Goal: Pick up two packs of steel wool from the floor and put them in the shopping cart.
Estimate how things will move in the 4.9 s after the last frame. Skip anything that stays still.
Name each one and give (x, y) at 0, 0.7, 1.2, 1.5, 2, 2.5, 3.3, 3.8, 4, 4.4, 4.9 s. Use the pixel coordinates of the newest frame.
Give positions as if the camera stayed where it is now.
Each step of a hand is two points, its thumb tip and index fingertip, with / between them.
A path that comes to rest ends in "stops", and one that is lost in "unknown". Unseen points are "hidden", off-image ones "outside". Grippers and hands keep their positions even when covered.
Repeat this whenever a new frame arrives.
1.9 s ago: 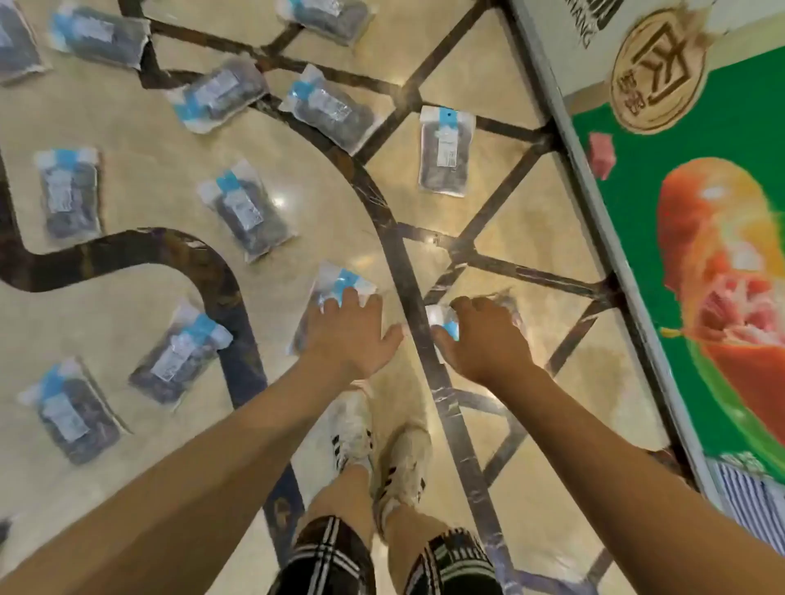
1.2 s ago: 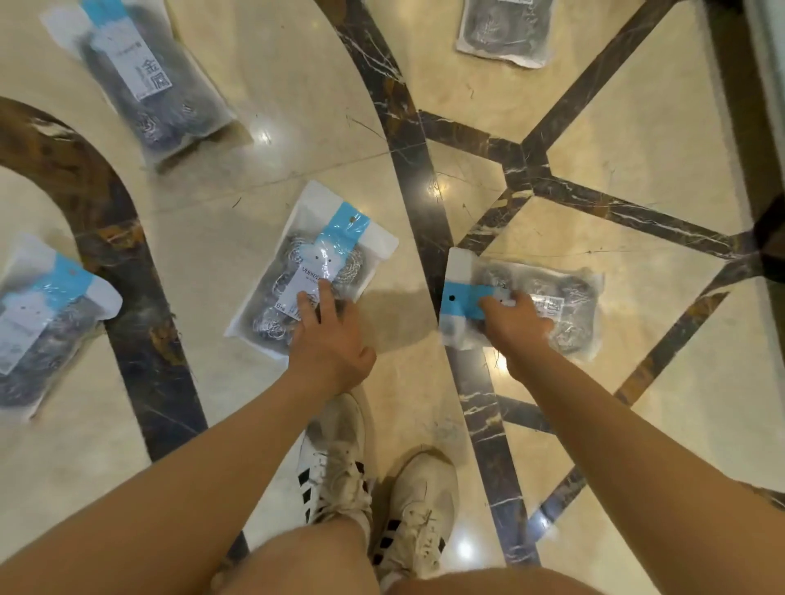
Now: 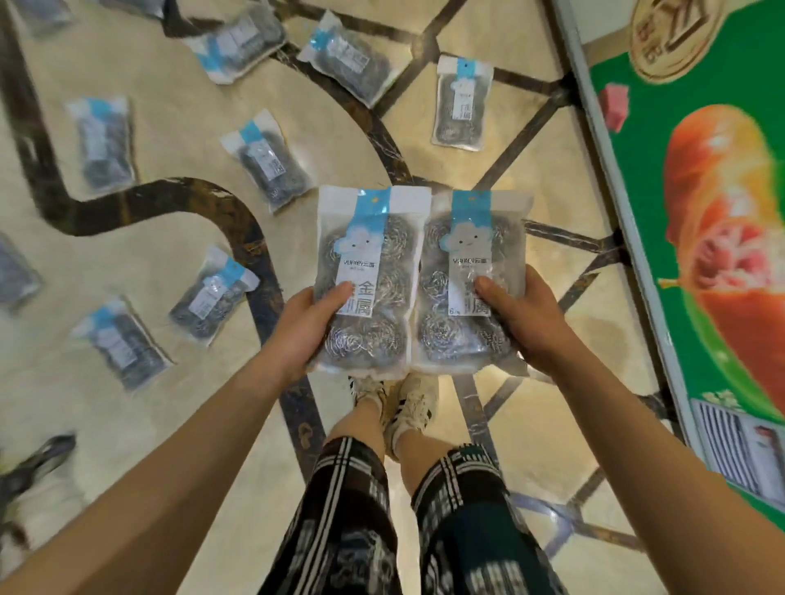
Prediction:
steel wool pack with blue label: (365, 280) hidden hidden hidden hidden outside outside outside stops
steel wool pack with blue label: (470, 280) hidden hidden hidden hidden outside outside outside stops

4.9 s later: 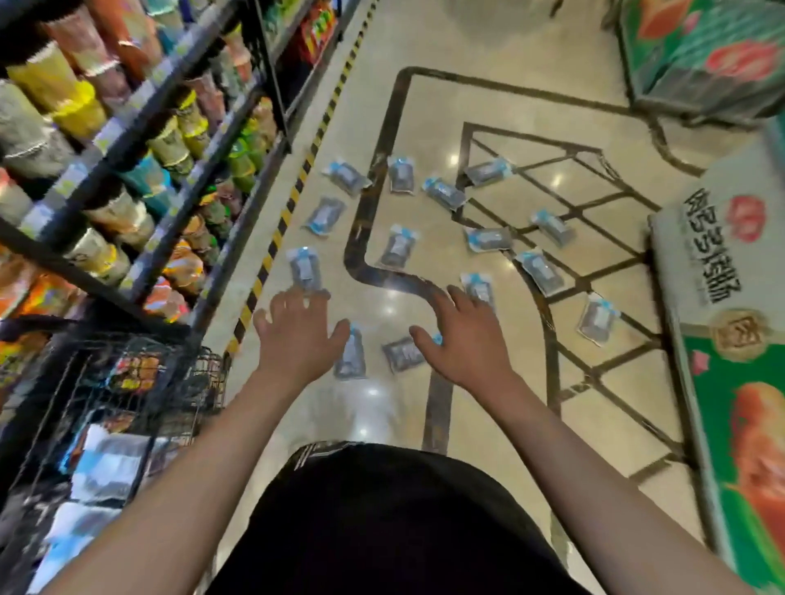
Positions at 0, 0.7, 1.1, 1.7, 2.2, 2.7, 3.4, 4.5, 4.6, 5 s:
steel wool pack with blue label: (350, 353) (350, 353) (350, 353) (350, 353) (350, 348) (351, 319) (330, 280) (142, 415) (106, 437) outside
steel wool pack with blue label: (407, 352) (407, 352) (407, 352) (407, 352) (397, 323) (396, 257) (371, 98) (79, 262) (17, 298) outside
left hand: (343, 321)/(321, 295) (374, 278)/(363, 262) (365, 303)/(349, 299) (354, 356)/(334, 358) (358, 351)/(349, 352) (356, 316)/(354, 314) (332, 278)/(327, 267) (123, 402)/(101, 439) (83, 426)/(68, 469) outside
right hand: (414, 329)/(432, 299) (421, 285)/(439, 281) (400, 316)/(416, 315) (403, 351)/(415, 365) (407, 352)/(420, 358) (414, 317)/(421, 321) (416, 285)/(429, 285) (224, 313)/(234, 301) (185, 328)/(197, 314) (58, 386)/(66, 370)

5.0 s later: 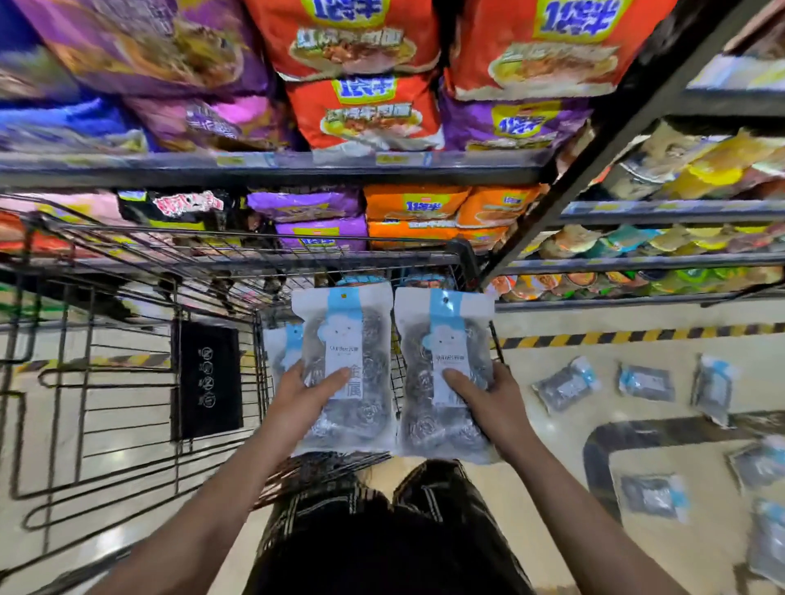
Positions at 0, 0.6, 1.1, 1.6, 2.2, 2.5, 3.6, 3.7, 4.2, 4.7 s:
steel wool pack with blue label: (343, 368) (351, 352) (348, 353) (342, 359) stops
steel wool pack with blue label: (445, 372) (415, 350) (417, 357) stops
left hand: (351, 362)/(318, 350) (355, 364)/(348, 367) (355, 371)/(338, 370) (317, 346)/(297, 334) (454, 399)/(433, 369) (603, 521)/(584, 469) outside outside outside outside
right hand: (447, 375)/(460, 367) (409, 348)/(425, 354) (421, 359)/(444, 366) (418, 339)/(444, 336) (522, 435)/(555, 410) (670, 592)/(709, 578) outside outside outside outside

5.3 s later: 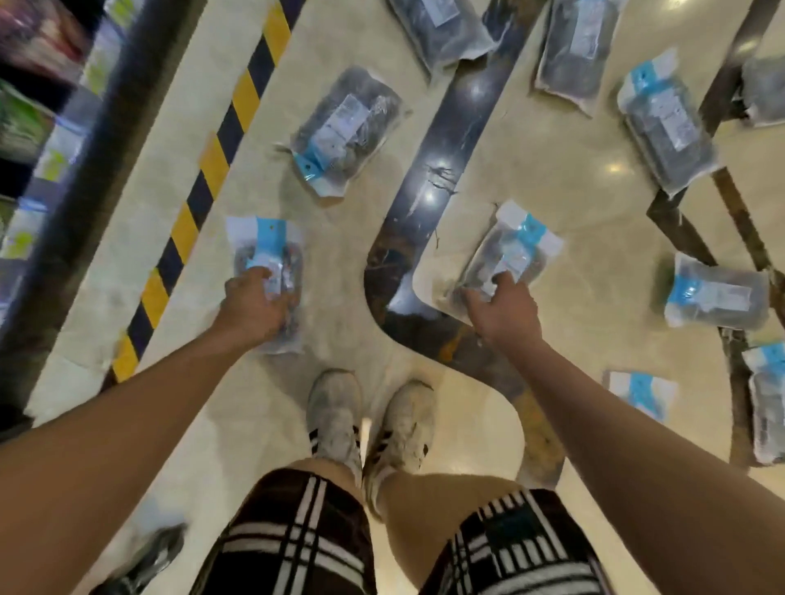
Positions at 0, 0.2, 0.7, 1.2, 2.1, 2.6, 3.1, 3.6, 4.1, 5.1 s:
steel wool pack with blue label: (267, 282) (268, 285) (279, 288) (53, 516) hidden hidden hidden hidden hidden hidden
steel wool pack with blue label: (505, 258) (505, 267) (484, 291) (564, 430) hidden hidden hidden hidden hidden hidden
left hand: (293, 299)/(267, 286) (277, 297)/(243, 285) (294, 292)/(268, 293) outside/(67, 399) unknown
right hand: (465, 289)/(489, 287) (478, 273)/(518, 281) (471, 300)/(520, 291) outside unknown

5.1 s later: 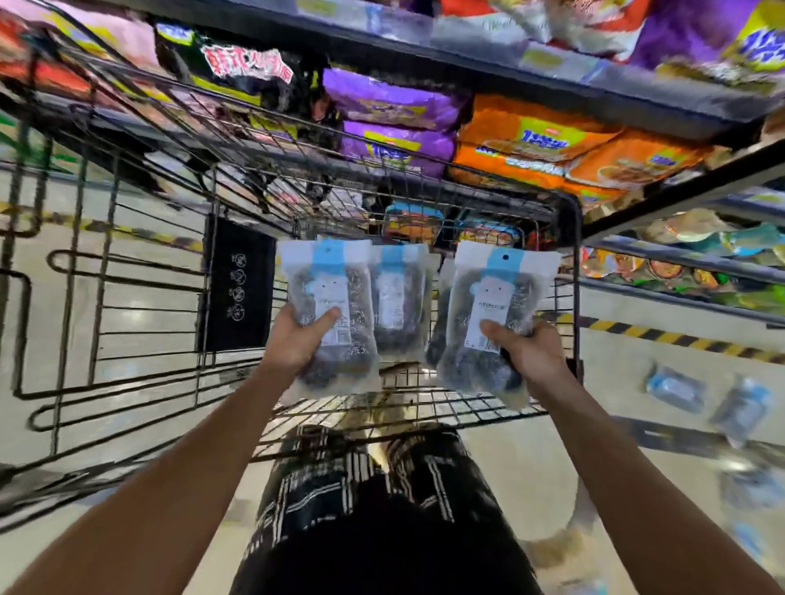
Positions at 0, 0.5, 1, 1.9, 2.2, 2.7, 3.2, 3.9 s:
steel wool pack with blue label: (330, 317) (332, 309) (330, 293) stops
steel wool pack with blue label: (493, 319) (466, 310) stops
left hand: (342, 312)/(316, 304) (341, 308)/(323, 318) (338, 313)/(311, 306) (538, 388)/(510, 327) (734, 560)/(695, 480) outside outside outside
right hand: (482, 325)/(490, 318) (458, 320)/(464, 318) (469, 317)/(502, 319) (628, 444)/(659, 422) outside outside outside outside

